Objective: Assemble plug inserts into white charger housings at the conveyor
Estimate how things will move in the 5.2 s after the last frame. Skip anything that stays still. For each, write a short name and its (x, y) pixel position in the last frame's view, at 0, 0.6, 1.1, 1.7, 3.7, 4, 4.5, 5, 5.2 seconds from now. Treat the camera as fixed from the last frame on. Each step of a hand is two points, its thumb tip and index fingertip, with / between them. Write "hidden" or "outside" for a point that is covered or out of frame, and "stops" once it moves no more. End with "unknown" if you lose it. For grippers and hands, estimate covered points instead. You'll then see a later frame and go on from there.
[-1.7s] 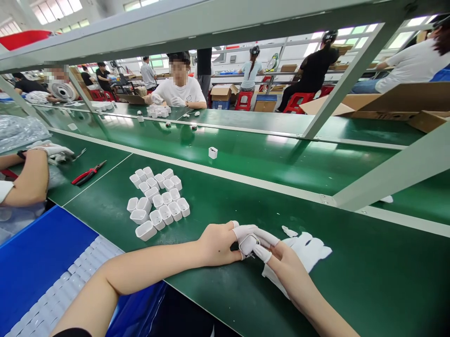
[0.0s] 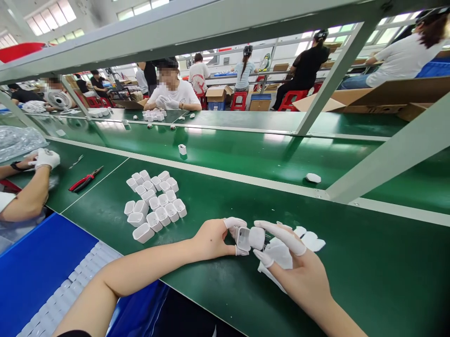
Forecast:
white charger housing: (243, 240) (241, 237) (240, 240) (241, 240) (252, 270) (242, 259) (238, 232) (279, 168) (269, 165)
white plug insert: (257, 238) (249, 243) (246, 243) (245, 243) hidden hidden hidden hidden hidden
left hand: (247, 254)/(244, 227) (244, 252)/(243, 227) (243, 254)/(246, 229) (244, 256)/(245, 233) (230, 268)/(231, 259) (243, 281)/(248, 254) (243, 232)/(239, 227) (242, 228)/(245, 220) (241, 229)/(244, 221)
right hand: (261, 246)/(260, 225) (257, 251)/(252, 232) (254, 251)/(250, 232) (253, 249)/(248, 230) (275, 278)/(261, 277) (253, 273)/(253, 254) (241, 236)/(242, 216) (273, 165)/(278, 165) (269, 169)/(275, 165)

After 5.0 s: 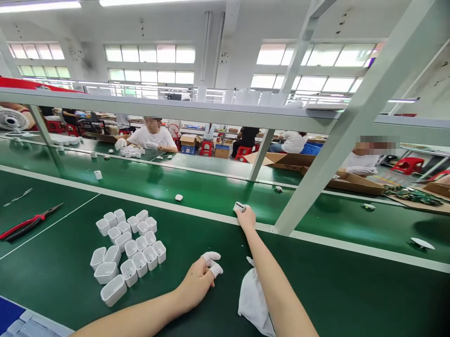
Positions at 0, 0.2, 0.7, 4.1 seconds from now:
white charger housing: (240, 208) (233, 205) (224, 205) (224, 205)
left hand: (218, 264)/(219, 256) (217, 265)/(218, 257) (218, 273)/(222, 266) unknown
right hand: (235, 204)/(238, 204) (232, 207)/(236, 204) (293, 250)/(290, 244) (315, 239)/(321, 233)

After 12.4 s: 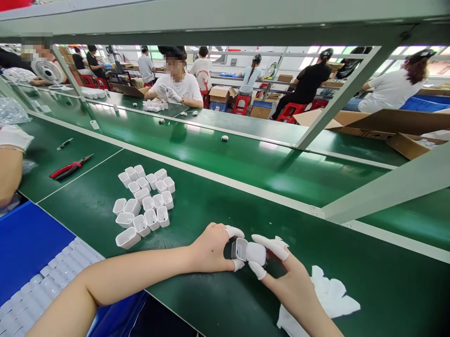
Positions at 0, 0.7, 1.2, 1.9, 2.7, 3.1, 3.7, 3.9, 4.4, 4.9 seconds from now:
white charger housing: (240, 249) (240, 253) (240, 252) (239, 253) (241, 248) (243, 250) (242, 250) (244, 255) (252, 268) (253, 289)
white plug insert: (256, 253) (248, 253) (248, 252) (245, 253) (245, 251) (246, 250) hidden hidden hidden hidden
left hand: (242, 267)/(244, 239) (243, 270)/(248, 246) (242, 271)/(247, 246) (241, 271)/(246, 247) (246, 264)/(250, 240) (245, 269)/(251, 241) (241, 266)/(247, 251) (242, 272)/(246, 252) (234, 277)/(240, 268) (234, 291)/(235, 274)
right hand: (253, 258)/(253, 237) (245, 258)/(247, 240) (244, 257)/(249, 240) (242, 259)/(245, 242) (248, 250)/(241, 235) (247, 250)/(240, 237) (248, 253)/(244, 237) (248, 262)/(245, 248) (256, 275)/(256, 262) (263, 296)/(257, 280)

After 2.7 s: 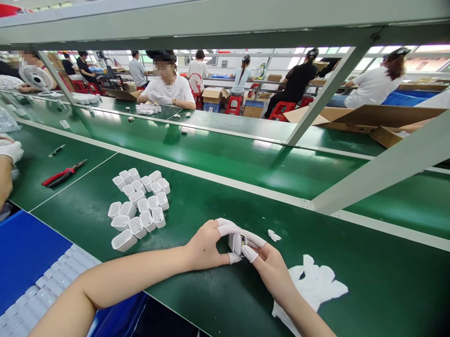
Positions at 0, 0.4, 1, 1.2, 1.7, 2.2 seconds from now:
white charger housing: (234, 242) (237, 244) (236, 244) (238, 249) (245, 260) (247, 280)
left hand: (239, 257)/(243, 234) (239, 262)/(244, 235) (235, 259)/(241, 245) (236, 266)/(240, 246) (229, 270)/(234, 262) (229, 283)/(229, 268)
right hand: (240, 244)/(234, 231) (239, 243)/(234, 232) (241, 247)/(238, 232) (242, 255)/(239, 242) (249, 267)/(248, 253) (256, 286)/(249, 271)

